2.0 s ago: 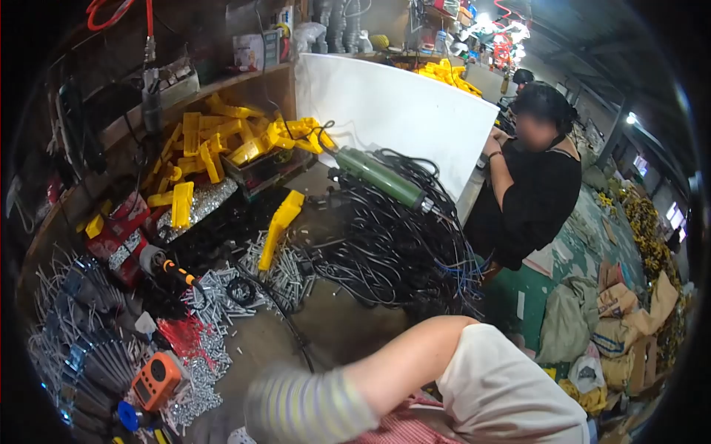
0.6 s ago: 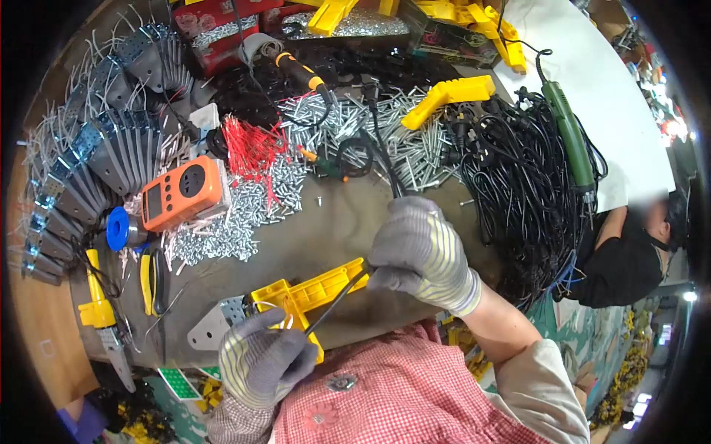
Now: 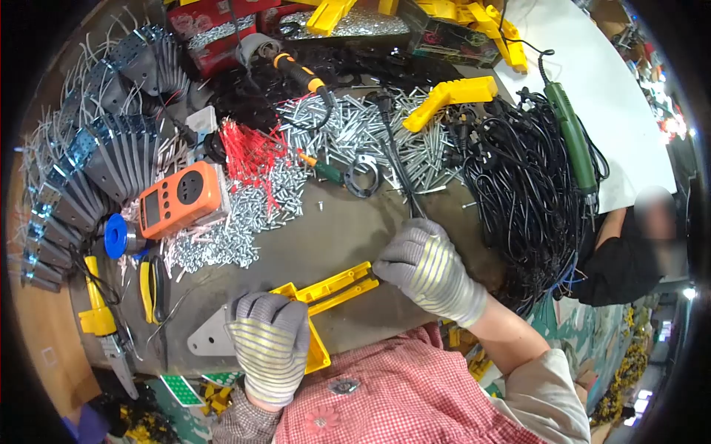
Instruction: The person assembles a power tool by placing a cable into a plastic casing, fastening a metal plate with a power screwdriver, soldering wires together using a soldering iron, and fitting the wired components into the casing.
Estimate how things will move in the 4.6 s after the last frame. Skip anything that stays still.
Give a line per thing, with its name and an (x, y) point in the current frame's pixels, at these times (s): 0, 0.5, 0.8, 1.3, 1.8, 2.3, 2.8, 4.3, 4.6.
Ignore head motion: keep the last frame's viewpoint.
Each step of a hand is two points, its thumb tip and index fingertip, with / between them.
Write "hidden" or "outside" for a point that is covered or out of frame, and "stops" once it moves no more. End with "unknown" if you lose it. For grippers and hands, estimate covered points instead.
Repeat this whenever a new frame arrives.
black power cable with plug: (413, 204) (418, 217) (418, 215) (411, 215) (398, 170) (410, 189) (416, 218) stops
yellow lower casing half: (313, 300) (292, 303) (286, 305) (310, 300) (302, 309) (304, 305) (272, 335) (263, 338) (263, 338)
yellow upper casing half: (448, 95) (448, 95) (448, 95) (470, 89) (389, 275) (465, 223) (298, 321) stops
perforated gray metal plate: (214, 333) (225, 333) (224, 333) (216, 331) (213, 333) (215, 335) (206, 341) (253, 345) (253, 345)
left hand: (298, 319)/(301, 311) (310, 370)/(306, 348) (311, 367)/(304, 349) (305, 365)/(302, 350) (303, 363)/(303, 351) (306, 359)/(302, 344) (322, 390)/(293, 329) (263, 305)/(262, 299) (265, 281)/(265, 272)
right hand: (392, 279)/(384, 269) (334, 311)/(324, 302) (314, 317)/(297, 305) (414, 121)/(406, 110) (458, 263)/(438, 204) (428, 268)/(401, 249) (310, 308)/(298, 280) (320, 239)/(314, 224) (325, 242)/(326, 231)

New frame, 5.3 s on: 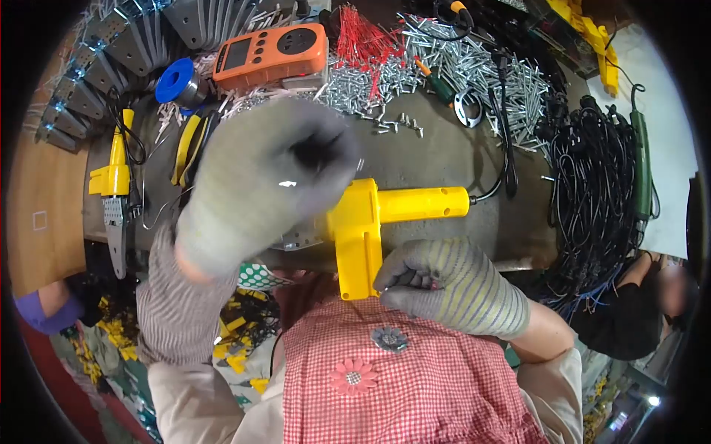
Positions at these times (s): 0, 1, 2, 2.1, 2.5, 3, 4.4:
yellow upper casing half: (371, 216) (371, 216) (381, 221) (381, 222) (373, 242) (392, 267) (377, 246)
left hand: (330, 171)/(334, 153) (382, 137)/(383, 121) (436, 173)/(449, 159) (440, 184)/(456, 169) (439, 203)/(458, 186) (463, 188)/(506, 176) (422, 204)/(434, 165)
right hand: (392, 298)/(387, 282) (459, 234)/(472, 217) (537, 152)/(532, 139) (532, 144)/(525, 134) (521, 143)/(520, 129) (527, 142)/(503, 133) (638, 182)/(654, 153)

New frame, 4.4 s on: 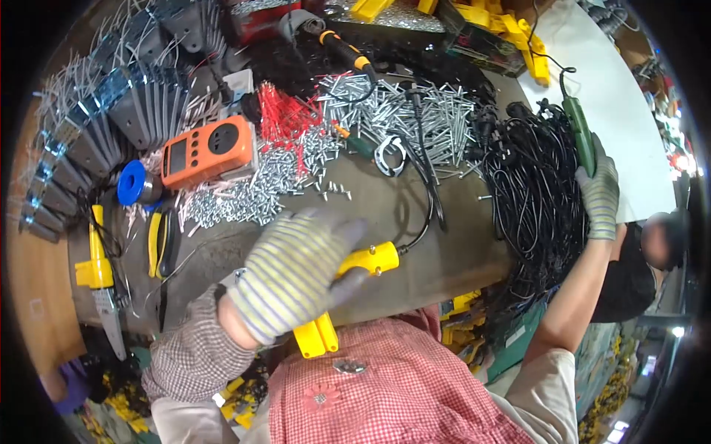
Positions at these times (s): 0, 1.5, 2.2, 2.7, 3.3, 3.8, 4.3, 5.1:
yellow upper casing half: (322, 311) (322, 336) (324, 339) (352, 294) (357, 294) (354, 299) (342, 298) (346, 299)
perforated gray metal plate: hidden (227, 291) (227, 293) (247, 274) (249, 275) (252, 273) (233, 321) (239, 319)
green power screwdriver: (581, 139) (508, 241) (503, 276) (488, 334) (478, 404) (454, 376) (413, 384) (389, 230)
left hand: (353, 268)/(356, 233) (372, 274)/(358, 255) (366, 277)/(358, 256) (373, 227)/(357, 213) (366, 216)/(362, 199) (366, 213)/(361, 196) (319, 323)/(308, 271) (321, 323)/(310, 266)
right hand: (582, 168)/(595, 134) (437, 269)/(425, 176) (413, 295)/(412, 193) (383, 402)/(376, 301) outside/(362, 382) (317, 390)/(336, 326) outside (370, 363)/(293, 241)

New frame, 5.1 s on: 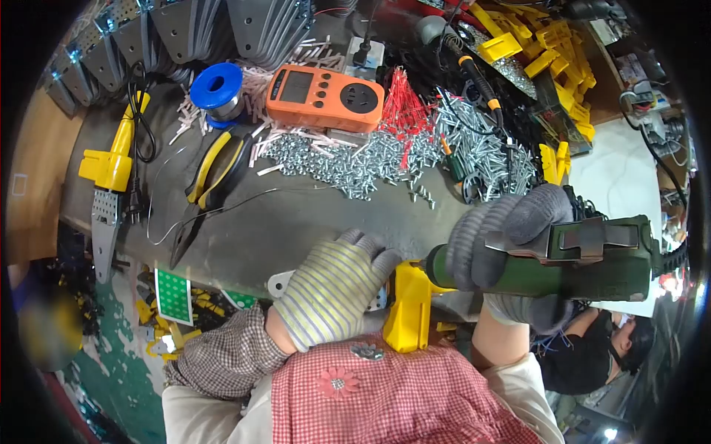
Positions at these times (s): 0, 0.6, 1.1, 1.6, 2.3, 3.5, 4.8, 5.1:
yellow lower casing half: hidden hidden (390, 288) (390, 288) (385, 284) (381, 282) (374, 281) (374, 281)
yellow upper casing half: (411, 297) (410, 301) (415, 293) (415, 293) (409, 292) (403, 291) (394, 287) (394, 287)
perforated gray metal plate: (284, 285) (285, 285) (343, 287) (343, 287) (361, 279) (356, 289) (316, 281) (316, 281)
green power screwdriver: (544, 261) (536, 296) (535, 256) (523, 265) (508, 261) (511, 259) (516, 292) (514, 292)
left hand: (383, 314)/(394, 257) (380, 313)/(394, 258) (355, 227)/(356, 204) (373, 205)/(377, 198) (364, 281)/(362, 272) (366, 287)/(374, 262) (336, 187)/(340, 176) (328, 203)/(330, 194)
right hand: (560, 336)/(515, 249) (527, 350)/(486, 247) (596, 254)/(580, 228) (574, 261)/(559, 241) (561, 252)/(544, 237) (561, 247)/(549, 233) (567, 290)/(557, 270) (568, 289)/(556, 271)

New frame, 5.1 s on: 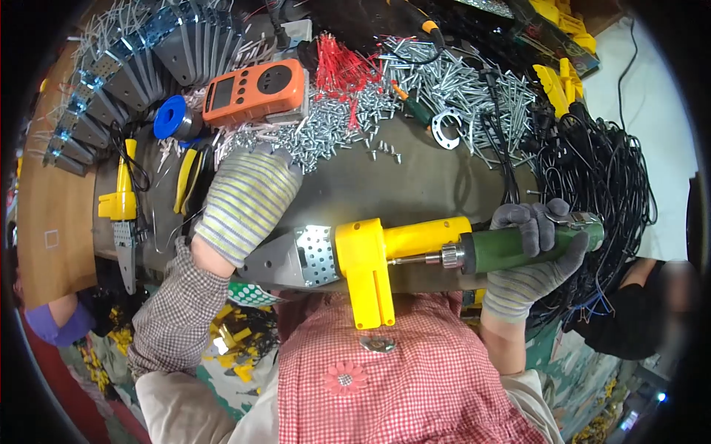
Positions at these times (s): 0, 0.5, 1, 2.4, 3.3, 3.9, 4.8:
yellow lower casing half: (338, 252) (338, 252) (338, 252) (334, 251) (330, 250) (322, 259) (338, 253)
yellow upper casing half: (372, 256) (372, 256) (372, 256) (372, 255) (367, 254) (354, 223) (373, 250)
perforated gray metal plate: (290, 259) (290, 259) (290, 259) (308, 245) (304, 242) (284, 242) (318, 255)
green power screwdriver: (515, 246) (497, 243) (497, 243) (496, 245) (494, 245) (527, 157) (523, 158)
yellow and black pliers: (188, 186) (188, 186) (188, 186) (188, 186) (188, 186) (188, 186) (175, 206)
left hand: (280, 183)/(281, 174) (285, 177)/(283, 171) (274, 186)/(276, 174) (318, 280)/(313, 267) (323, 288)/(316, 260) (293, 265)/(291, 216) (318, 283)/(292, 227)
right hand: (591, 236)/(568, 210) (574, 226)/(548, 203) (574, 223)/(547, 200) (570, 228)/(542, 214) (573, 224)/(548, 192) (521, 154)/(555, 116) (212, 193)/(197, 178)

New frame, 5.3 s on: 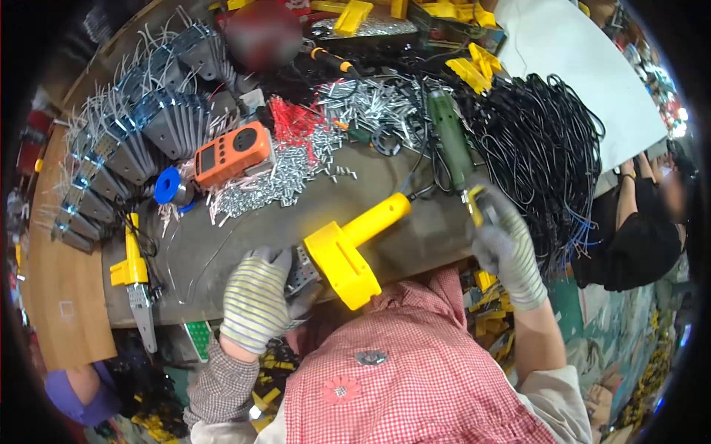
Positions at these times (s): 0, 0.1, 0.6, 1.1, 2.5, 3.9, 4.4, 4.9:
black power cable with plug: (422, 161) (422, 161) (422, 161) (422, 161) (411, 154) (242, 159) stops
yellow lower casing half: (338, 266) (341, 265) (328, 270) (318, 285) (306, 280) (223, 240) stops
yellow upper casing half: (348, 246) (353, 245) (340, 250) (328, 285) (314, 267) (189, 267) stops
perforated gray metal plate: (300, 272) (301, 271) (291, 278) (303, 283) (292, 291) (209, 289) stops
yellow and black pliers: (478, 205) (475, 208) (461, 188) (255, 229) (198, 222) stops
left hand: (311, 291)/(288, 253) (311, 290)/(289, 254) (304, 295)/(284, 259) (314, 301)/(278, 261) (297, 313)/(269, 264) (256, 327)/(259, 322) (257, 331)/(251, 327) (263, 340)/(250, 349)
right hand: (477, 225)/(475, 180) (461, 234)/(464, 189) (471, 241)/(461, 183) (273, 252)/(246, 215) (397, 97)/(404, 78) (238, 290)/(222, 285) (251, 328)/(247, 319) (249, 284)/(233, 279)

